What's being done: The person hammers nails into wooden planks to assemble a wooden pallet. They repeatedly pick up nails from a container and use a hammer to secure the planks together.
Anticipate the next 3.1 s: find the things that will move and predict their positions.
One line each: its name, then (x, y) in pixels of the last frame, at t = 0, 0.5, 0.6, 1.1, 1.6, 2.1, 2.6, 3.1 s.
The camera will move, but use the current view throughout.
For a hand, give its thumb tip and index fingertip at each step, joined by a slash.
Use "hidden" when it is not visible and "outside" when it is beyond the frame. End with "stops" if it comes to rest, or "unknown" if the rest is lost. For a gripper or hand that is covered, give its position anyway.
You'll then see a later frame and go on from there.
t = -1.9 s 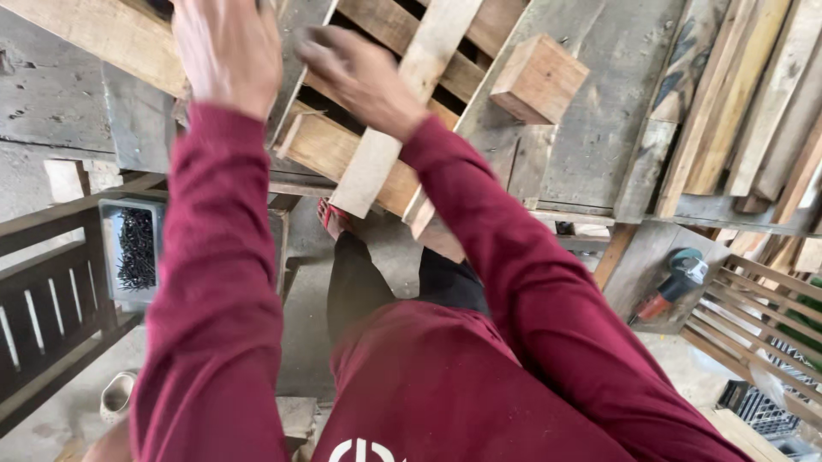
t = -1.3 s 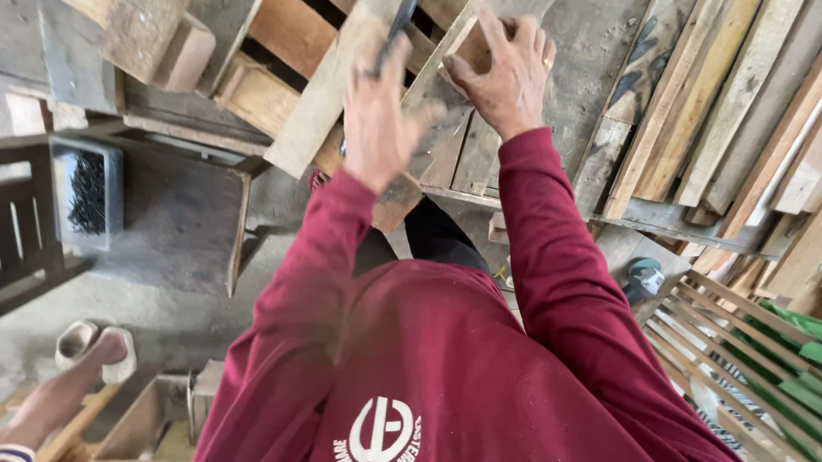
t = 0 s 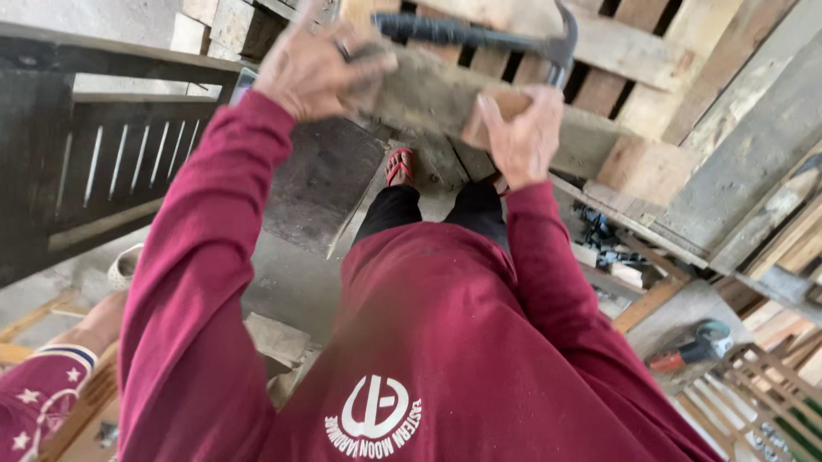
wooden pallet with blocks: (514, 71) (457, 36) (468, 34) (492, 15) outside outside (474, 53) (492, 107)
left hand: (361, 117)/(393, 57) (467, 120)/(487, 53) (480, 99)/(498, 52) (475, 127)/(506, 64) (474, 137)/(500, 100) (480, 126)/(515, 62) (472, 125)/(499, 56) (466, 115)/(471, 81)
right hand: (483, 103)/(528, 94) (513, 131)/(547, 78) (547, 155)/(583, 95) (581, 184)/(592, 132) (542, 212)/(605, 165) (556, 183)/(618, 132) (554, 171)/(623, 124) (562, 169)/(603, 146)

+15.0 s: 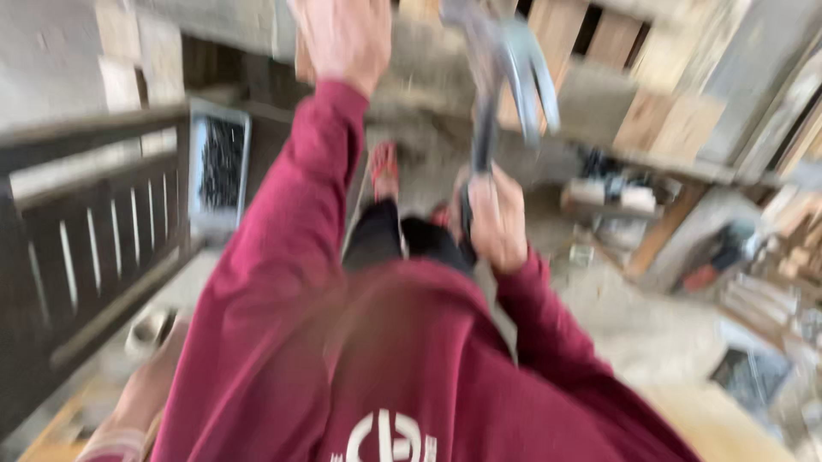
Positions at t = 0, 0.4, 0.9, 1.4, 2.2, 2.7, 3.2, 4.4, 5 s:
claw hammer with black grip: (485, 128) (448, 167) (573, 92) (695, 65) stops
long pale wooden plank: (592, 13) (592, 13) (592, 13) outside (452, 0) (492, 89) (484, 98) (444, 83) (449, 91)
right hand: (484, 167)/(466, 186) (453, 187)/(441, 209) (554, 149)/(583, 149) (579, 41)/outside (632, 134)/(673, 74) (732, 147)/(755, 131) (678, 163)/(667, 156) (660, 157)/(648, 152) (662, 161)/(651, 161)

